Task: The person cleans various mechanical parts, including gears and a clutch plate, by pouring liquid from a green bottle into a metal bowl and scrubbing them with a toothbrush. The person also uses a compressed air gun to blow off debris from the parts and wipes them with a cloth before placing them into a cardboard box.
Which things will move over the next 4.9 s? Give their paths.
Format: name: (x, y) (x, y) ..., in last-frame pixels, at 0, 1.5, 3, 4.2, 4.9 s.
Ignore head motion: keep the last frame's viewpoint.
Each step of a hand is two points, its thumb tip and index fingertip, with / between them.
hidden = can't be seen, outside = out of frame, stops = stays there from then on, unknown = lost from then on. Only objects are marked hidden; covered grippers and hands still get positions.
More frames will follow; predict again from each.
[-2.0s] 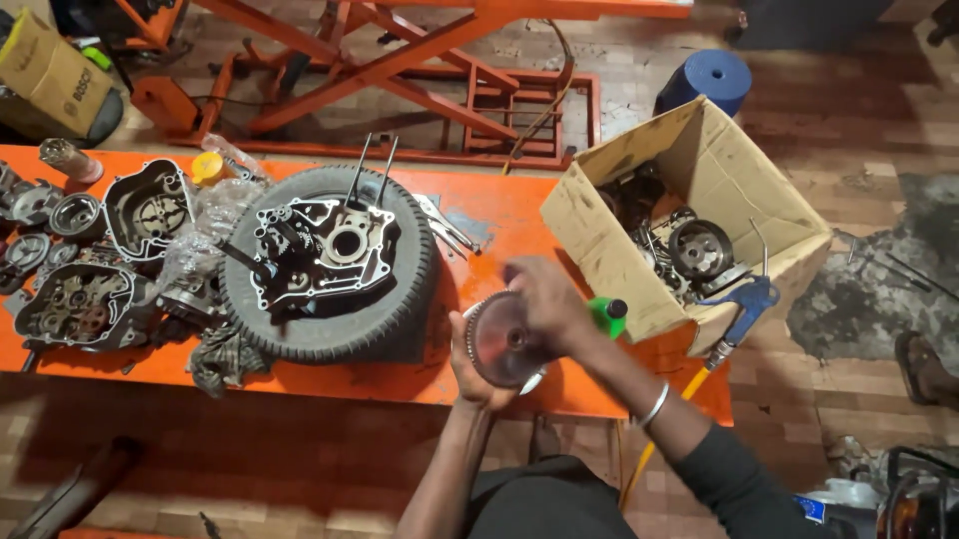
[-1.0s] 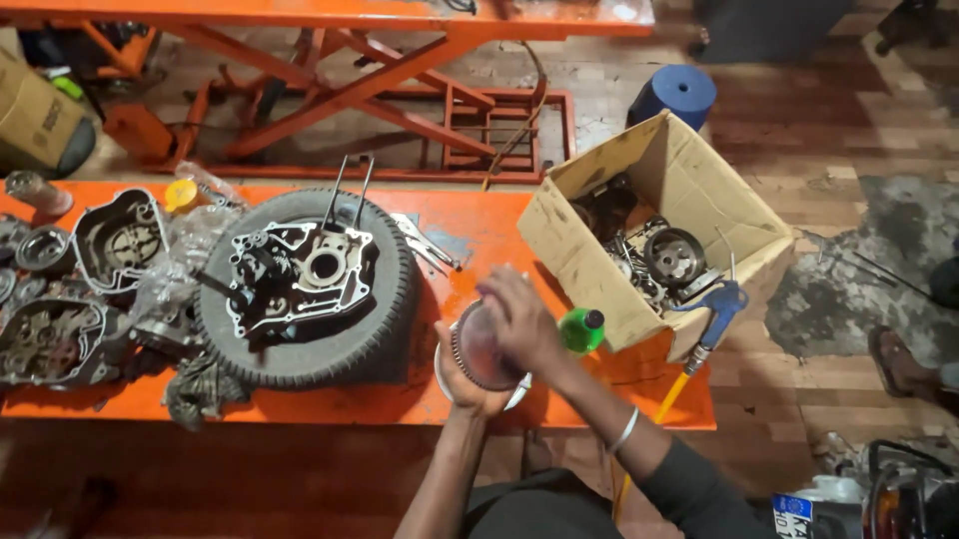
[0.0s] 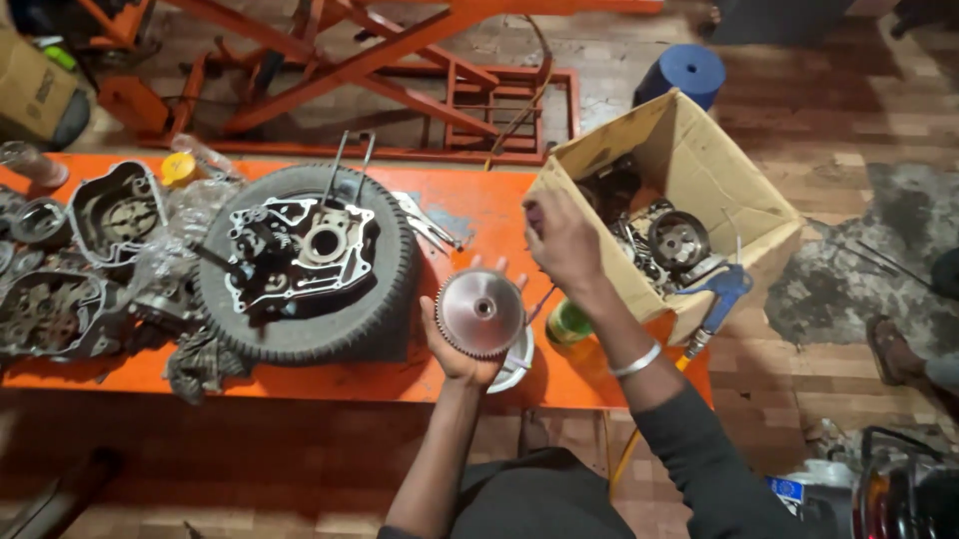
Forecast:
large toothed metal gear disc: (481, 311) (482, 317) (382, 406) outside hidden
dark purple cloth: (535, 220) hidden (440, 442) (401, 491) (521, 381)
left hand: (425, 296)/(486, 259) (427, 295)/(482, 266) (337, 446)/(355, 439) outside (451, 450)/(431, 426)
right hand: (527, 229)/(530, 208) (481, 388)/(459, 373) (384, 420)/(380, 424) (342, 495)/(345, 505) (521, 397)/(525, 363)

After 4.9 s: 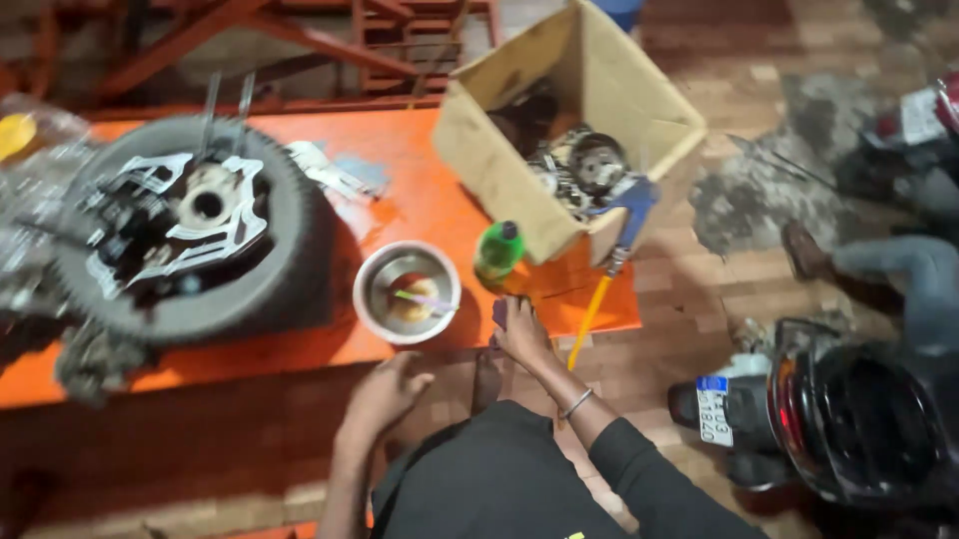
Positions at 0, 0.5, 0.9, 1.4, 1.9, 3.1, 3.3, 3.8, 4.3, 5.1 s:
dark purple cloth: (501, 316) (559, 324) stops
small notched metal plate: hidden hidden hidden hidden hidden (439, 249) (422, 252) (449, 256) (467, 265) (464, 266)
green plastic bottle: (501, 253) (501, 253) (501, 253) (501, 253) (501, 253) (501, 253) (553, 257) (610, 166) (577, 306) (580, 315)
left hand: (425, 376)/(406, 353) (415, 378)/(406, 368) (399, 390)/(395, 381) (369, 403)/(367, 396) (380, 337)/(383, 327) (418, 226)/(437, 226) (421, 251)/(426, 234) (456, 256)/(456, 249) (464, 264)/(463, 244) (436, 229)/(489, 247)
right hand: (499, 330)/(505, 297) (657, 184)/(657, 168) (635, 103)/(639, 88) (642, 168)/(667, 158) (652, 175)/(654, 178) (515, 229)/(534, 203) (538, 265)/(543, 246) (567, 258)/(625, 193) (528, 318)/(547, 294) (523, 336)/(550, 294)

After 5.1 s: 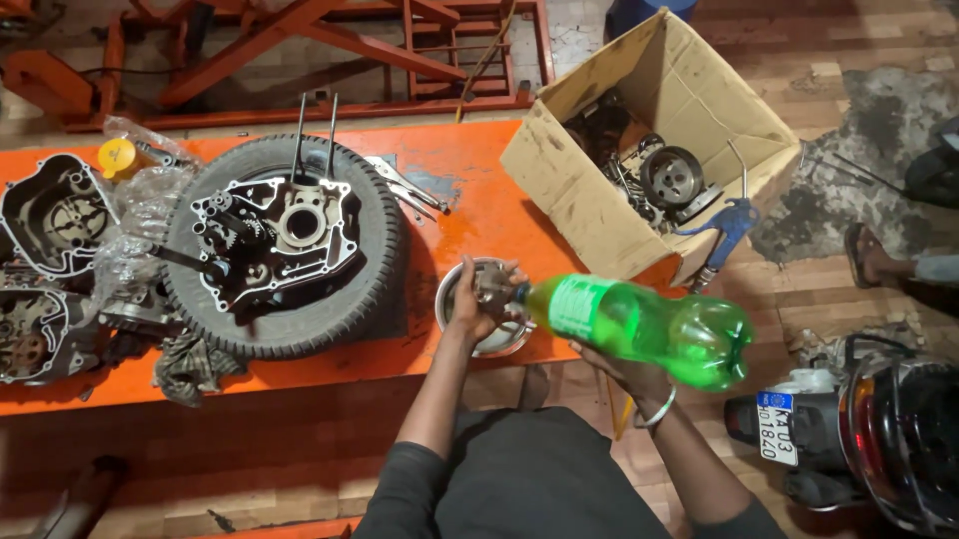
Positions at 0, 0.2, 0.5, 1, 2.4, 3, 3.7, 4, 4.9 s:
small notched metal plate: (494, 287) (504, 286) (498, 284) (496, 271) (467, 275) (496, 262) (503, 281) (472, 321) (334, 467)
green plastic bottle: (637, 325) (639, 319) (644, 314) (653, 299) (572, 306) (565, 265) (559, 245) stops
blue compressed air gun: (731, 226) (731, 226) (731, 226) (731, 226) (731, 226) (731, 226) (739, 234) (742, 238) (418, 487)
left hand: (462, 256)/(515, 265) (479, 263)/(515, 260) (503, 274)/(504, 269) (469, 259)/(481, 260) (462, 262)/(473, 255) (489, 280)/(473, 242) (484, 285)/(488, 262) (436, 313)/(471, 293) (290, 478)/(313, 438)
right hand: (573, 348)/(593, 304) (585, 341)/(598, 300) (591, 336)/(601, 302) (592, 310)/(597, 311) (582, 283)/(565, 297) (554, 251)/(588, 243) (724, 266)/(735, 254) (721, 252)/(751, 250) (446, 479)/(408, 457)

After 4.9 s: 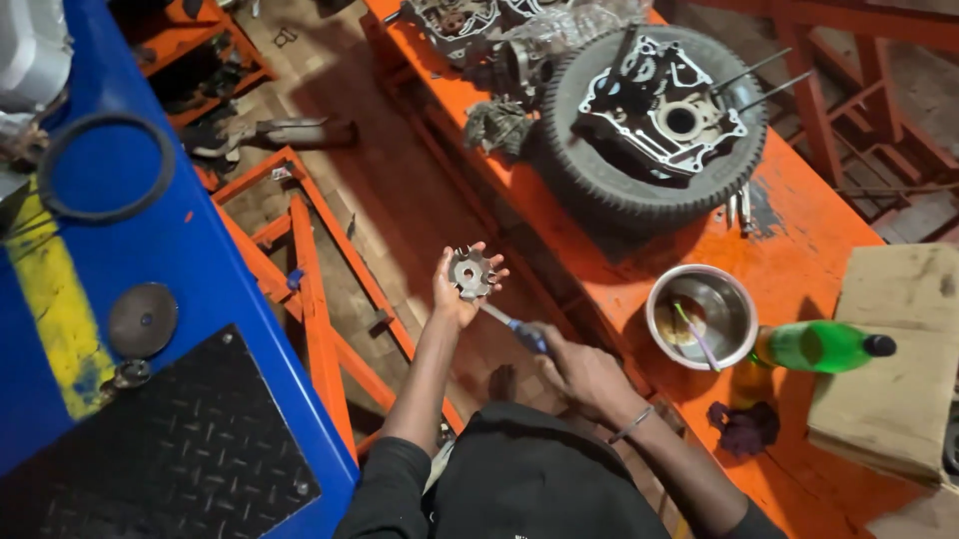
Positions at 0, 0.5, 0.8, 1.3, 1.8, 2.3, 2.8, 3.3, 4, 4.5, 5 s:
small notched metal plate: (469, 274) (459, 273) (465, 272) (468, 266) (478, 261) (473, 252) (490, 242) (497, 244) (478, 260) (483, 266) (484, 272)
blue compressed air gun: (529, 337) (515, 329) (527, 307) (522, 297) (531, 294) (539, 299) (513, 302) (529, 289) (516, 323) (513, 318) (526, 311)
left hand: (447, 247)/(481, 245) (438, 246)/(472, 245) (445, 244)/(481, 247) (454, 236)/(492, 243) (480, 256)/(479, 243) (461, 244)/(467, 230) (473, 240)/(478, 225) (483, 251)/(493, 227) (460, 224)/(503, 234) (466, 227)/(509, 244) (470, 234)/(506, 250)
right hand: (545, 358)/(541, 316) (538, 343)/(536, 309) (533, 337)/(533, 303) (528, 328)/(530, 294) (535, 322)/(541, 289) (540, 329)/(546, 294) (521, 332)/(526, 293) (534, 313)/(541, 280) (523, 352)/(526, 316) (522, 341)/(525, 307) (531, 333)/(537, 305)

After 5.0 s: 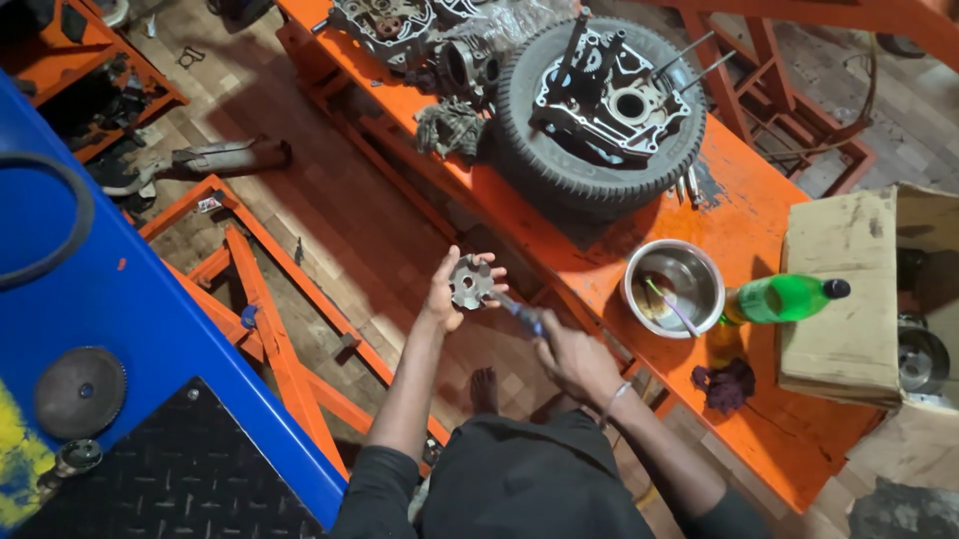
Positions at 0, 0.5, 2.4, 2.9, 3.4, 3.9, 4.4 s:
small notched metal plate: (470, 283) (304, 309) hidden hidden hidden hidden hidden
blue compressed air gun: (527, 319) (585, 314) outside stops
round metal clutch drum with holes: (917, 359) (917, 359) (917, 359) outside outside outside (712, 309)
left hand: (452, 246)/(490, 258) (274, 299)/(280, 290) unknown
right hand: (534, 340)/(535, 310) (577, 335)/(590, 324) outside (876, 384)/(927, 350) outside outside (805, 302)/(822, 284)

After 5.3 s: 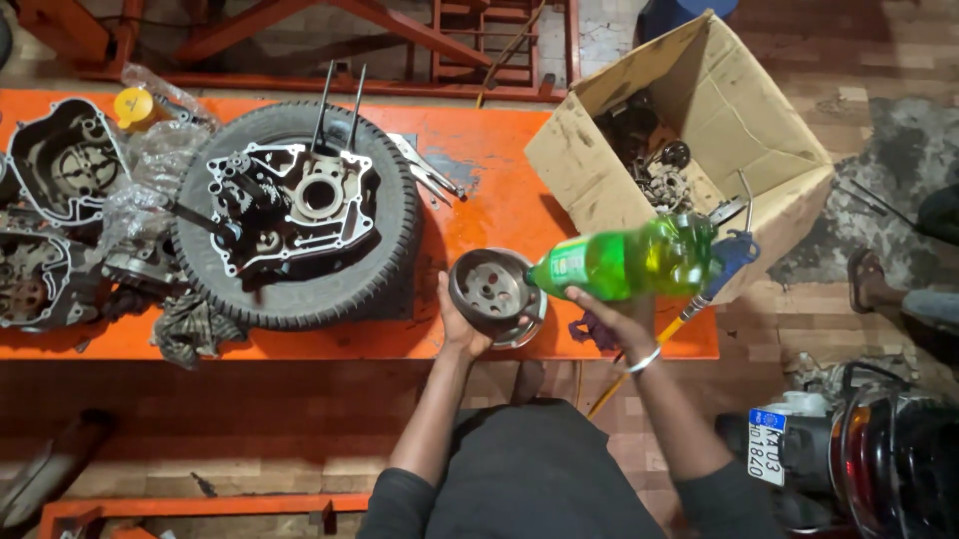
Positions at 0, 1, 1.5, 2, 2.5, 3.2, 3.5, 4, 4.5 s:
green plastic bottle: (625, 262) (600, 269) (557, 281) (632, 285) (652, 247) (561, 249) (569, 248) (564, 228) (564, 228)
round metal clutch drum with holes: (490, 289) (493, 280) (481, 274) (494, 281) (490, 279) (470, 283) (445, 283) (455, 283) (458, 281)
left hand: (437, 272)/(500, 263) (454, 259)/(502, 258) (505, 297)/(481, 249) (467, 264)/(499, 255) (445, 265)/(489, 254) (416, 263)/(469, 252) (390, 276)/(444, 255) (407, 278)/(445, 260) (410, 273)/(448, 258)
right hand: (575, 293)/(592, 258) (550, 320)/(557, 274) (533, 319)/(546, 266) (562, 315)/(578, 265) (581, 289)/(613, 237) (594, 239)/(557, 238) (594, 213)/(552, 243) (526, 305)/(527, 295) (505, 316)/(508, 311)

